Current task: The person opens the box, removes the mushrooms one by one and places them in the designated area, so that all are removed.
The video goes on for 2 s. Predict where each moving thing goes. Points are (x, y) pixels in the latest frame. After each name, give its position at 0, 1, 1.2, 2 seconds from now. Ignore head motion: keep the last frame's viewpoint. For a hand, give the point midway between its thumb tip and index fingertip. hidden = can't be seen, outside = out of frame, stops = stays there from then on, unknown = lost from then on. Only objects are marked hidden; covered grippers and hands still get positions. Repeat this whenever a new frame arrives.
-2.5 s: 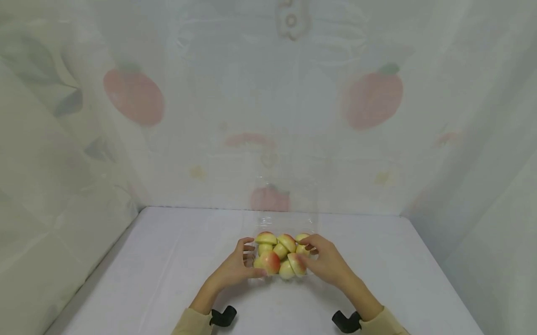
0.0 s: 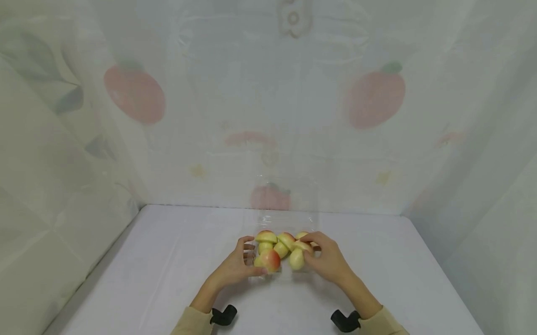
yellow mushroom with red-tinted cap: (300, 254) (317, 242) (321, 241) (332, 237)
right hand: (298, 249) (314, 236) (319, 235) (330, 232)

